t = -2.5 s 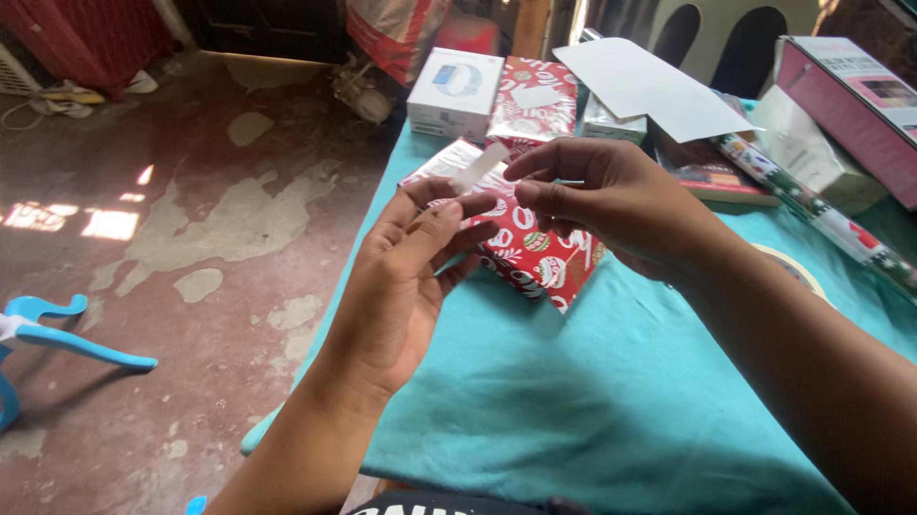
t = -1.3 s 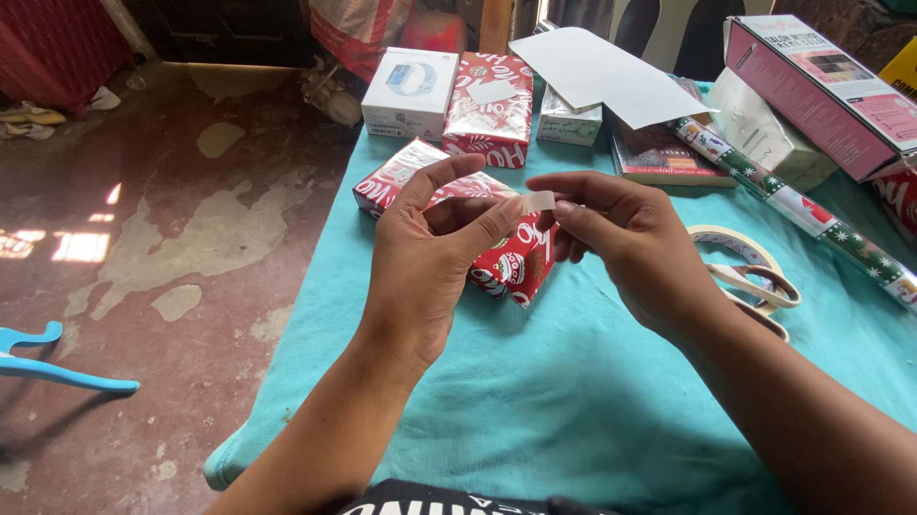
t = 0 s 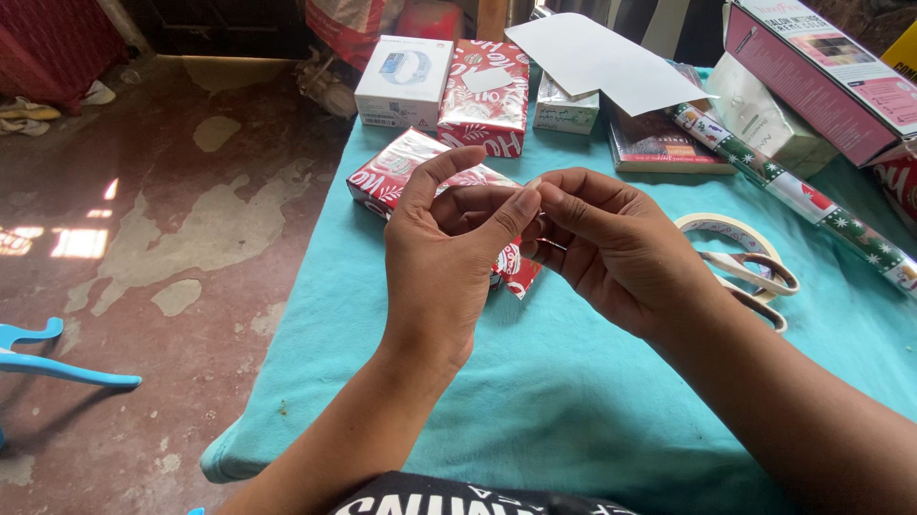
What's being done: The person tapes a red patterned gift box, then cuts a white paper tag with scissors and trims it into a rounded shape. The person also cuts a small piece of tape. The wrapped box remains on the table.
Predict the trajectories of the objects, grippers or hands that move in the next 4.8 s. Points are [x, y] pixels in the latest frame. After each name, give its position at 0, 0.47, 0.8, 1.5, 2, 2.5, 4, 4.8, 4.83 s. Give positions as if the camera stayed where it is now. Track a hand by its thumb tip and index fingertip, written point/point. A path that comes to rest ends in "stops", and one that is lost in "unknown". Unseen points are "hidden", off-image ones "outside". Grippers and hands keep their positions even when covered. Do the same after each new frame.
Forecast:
small piece of masking tape: [532, 187] [535, 191] [525, 199] [511, 213] [516, 220] [512, 222] [585, 137] [516, 219] [516, 220]
left hand: [524, 194]/[488, 154] [526, 194]/[488, 149] [514, 197]/[472, 147] [497, 212]/[465, 168] [505, 220]/[475, 178] [491, 226]/[474, 197] [499, 249]/[503, 235] [508, 258]/[501, 216] [507, 256]/[500, 212]
right hand: [555, 188]/[536, 190] [555, 190]/[542, 193] [557, 192]/[531, 204] [559, 198]/[542, 209] [541, 215]/[528, 225] [540, 216]/[522, 224] [609, 140]/[596, 142] [537, 214]/[526, 212] [538, 214]/[526, 213]

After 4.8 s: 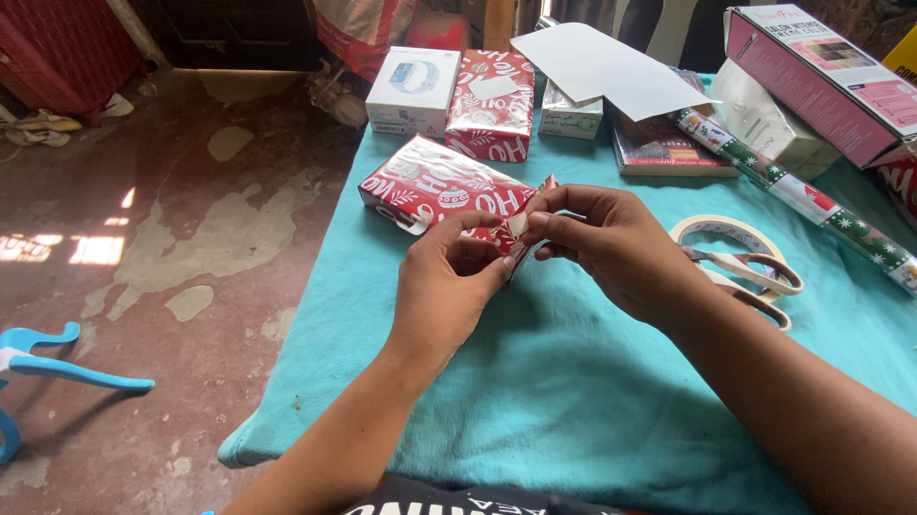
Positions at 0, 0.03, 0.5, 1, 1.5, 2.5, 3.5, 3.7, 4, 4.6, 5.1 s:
small piece of masking tape: [519, 223] [519, 223] [517, 230] [509, 238] [513, 238] [507, 242] [507, 242] [503, 241] [503, 244] [506, 244] [499, 240]
left hand: [512, 261]/[504, 221] [510, 259]/[503, 217] [512, 257]/[510, 228] [493, 243]/[498, 223] [499, 240]/[493, 217] [492, 246]/[487, 219] [509, 243]/[473, 202] [507, 240]/[471, 201] [503, 243]/[470, 202] [500, 245]/[471, 205] [502, 247]/[497, 236]
right hand: [539, 218]/[528, 216] [540, 218]/[529, 217] [536, 224]/[522, 227] [529, 235]/[518, 235] [529, 234]/[520, 235] [522, 236]/[513, 241] [515, 234]/[514, 234] [515, 235]/[515, 236] [512, 235]/[518, 232] [514, 242]/[518, 225] [509, 235]/[513, 224]

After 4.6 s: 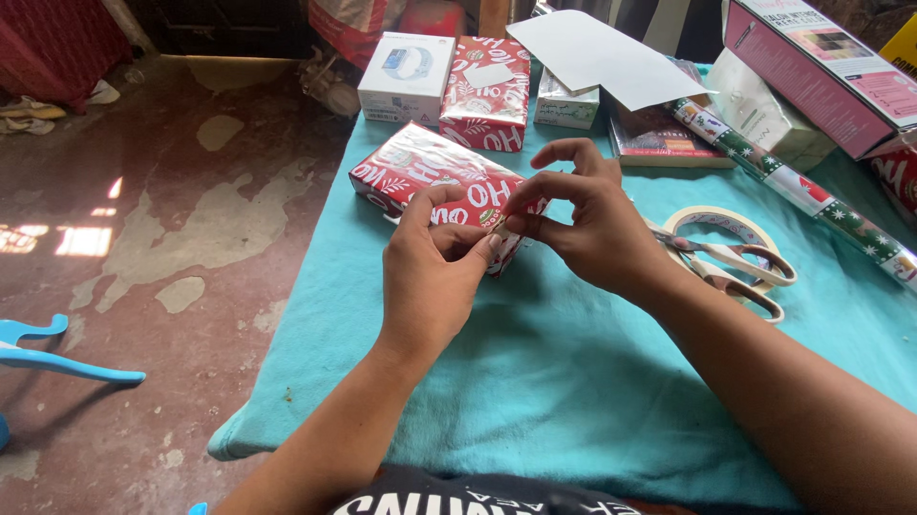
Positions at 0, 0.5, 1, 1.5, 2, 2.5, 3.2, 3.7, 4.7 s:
red patterned gift box: [441, 186] [440, 190] [440, 196] [453, 202] [454, 208] stops
small piece of masking tape: [393, 219] [393, 219] [405, 212] [410, 203] [406, 206] [498, 219] [516, 199] [509, 198] [508, 200]
left hand: [494, 235]/[465, 195] [496, 238]/[491, 226] [407, 223]/[393, 206] [406, 204]/[406, 188] [391, 201]/[395, 188] [478, 220]/[489, 174] [501, 210]/[486, 160] [502, 206]/[482, 165] [506, 207]/[484, 155]
right hand: [509, 232]/[512, 216] [503, 226]/[507, 215] [517, 211]/[502, 191] [553, 176]/[537, 160] [509, 250]/[483, 237] [526, 205]/[515, 206] [537, 197]/[525, 204] [541, 187]/[521, 188] [526, 199]/[516, 198]

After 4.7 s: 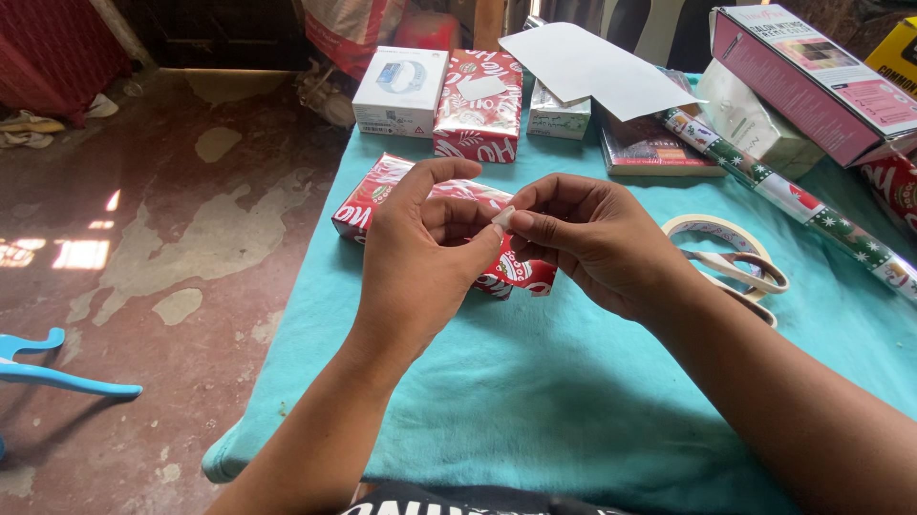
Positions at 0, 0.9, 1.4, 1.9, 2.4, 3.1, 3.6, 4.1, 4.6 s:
small piece of masking tape: [503, 217] [516, 217] [523, 209] [591, 134] [548, 190] [543, 205] [545, 202] [545, 210] [546, 214]
left hand: [503, 221]/[481, 170] [504, 226]/[480, 174] [512, 211]/[476, 176] [555, 250]/[551, 201] [525, 217]/[527, 184] [532, 222]/[527, 186] [547, 206]/[526, 174] [544, 216]/[525, 181] [552, 217]/[529, 187]
right hand: [523, 213]/[513, 212] [543, 212]/[522, 212] [541, 211]/[527, 209] [615, 132]/[611, 133] [562, 182]/[548, 178] [556, 196]/[545, 196] [554, 194]/[544, 195] [559, 198]/[547, 164] [557, 206]/[541, 186]

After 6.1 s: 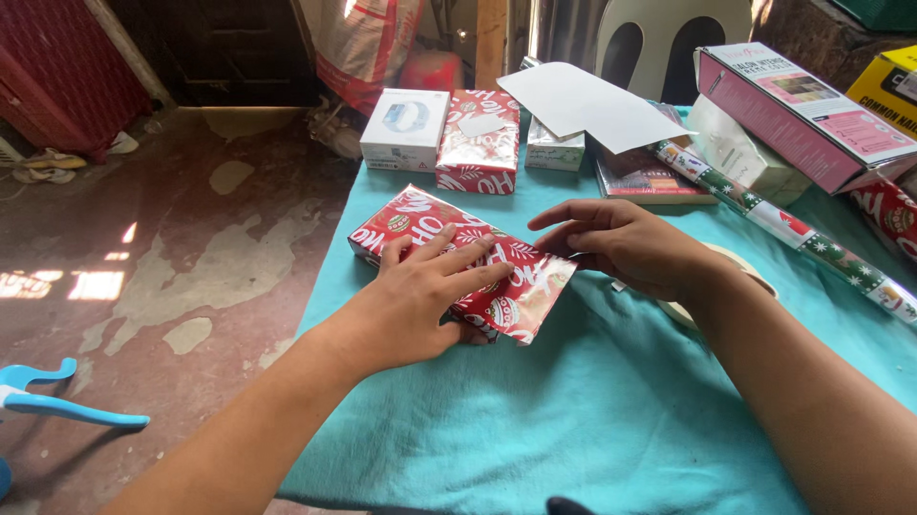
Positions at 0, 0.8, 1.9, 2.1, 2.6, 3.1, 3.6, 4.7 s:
red patterned gift box: [456, 263] [489, 183] [498, 183] [493, 185] [487, 191] stops
small piece of masking tape: [524, 285] [524, 285] [435, 54] [424, 50] [424, 64] [423, 59] [426, 64] hidden
small piece of masking tape: hidden [531, 29] [535, 52] [535, 62] [523, 68] [521, 60] [529, 69] hidden
left hand: [479, 344]/[507, 271] [414, 148]/[455, 144] [435, 62]/[436, 57] [429, 61]/[431, 46] [434, 74]/[450, 58] [421, 72]/[424, 37] [427, 78]/[424, 62] [454, 128]/[438, 67]
right hand: [563, 242]/[532, 229] [580, 54]/[553, 45] [555, 48]/[542, 52] [551, 63]/[535, 55] [542, 60]/[527, 62] [541, 55]/[528, 56] [550, 68]/[535, 69] [551, 80]/[534, 80]

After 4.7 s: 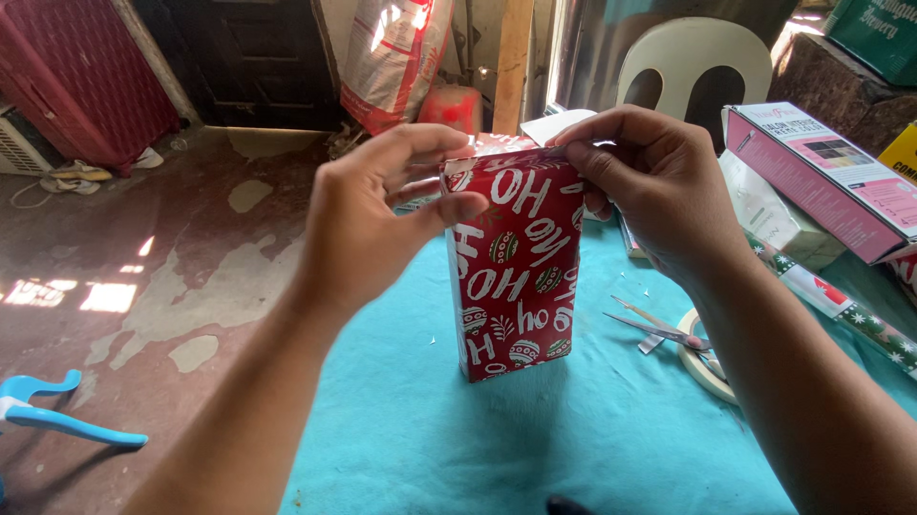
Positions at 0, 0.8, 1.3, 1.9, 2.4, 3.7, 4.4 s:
red patterned gift box: [516, 263] [519, 271] [520, 277] [522, 284] stops
left hand: [482, 200]/[470, 139] [503, 194]/[503, 154] [528, 210]/[520, 170] [527, 201]/[532, 181] [527, 202]/[534, 189] [485, 194]/[465, 195] [515, 201]/[481, 202]
right hand: [580, 152]/[562, 149] [587, 164]/[573, 165] [571, 200]/[550, 165] [581, 197]/[570, 191] [587, 197]/[570, 187] [566, 196]/[544, 184] [564, 199]/[587, 174]

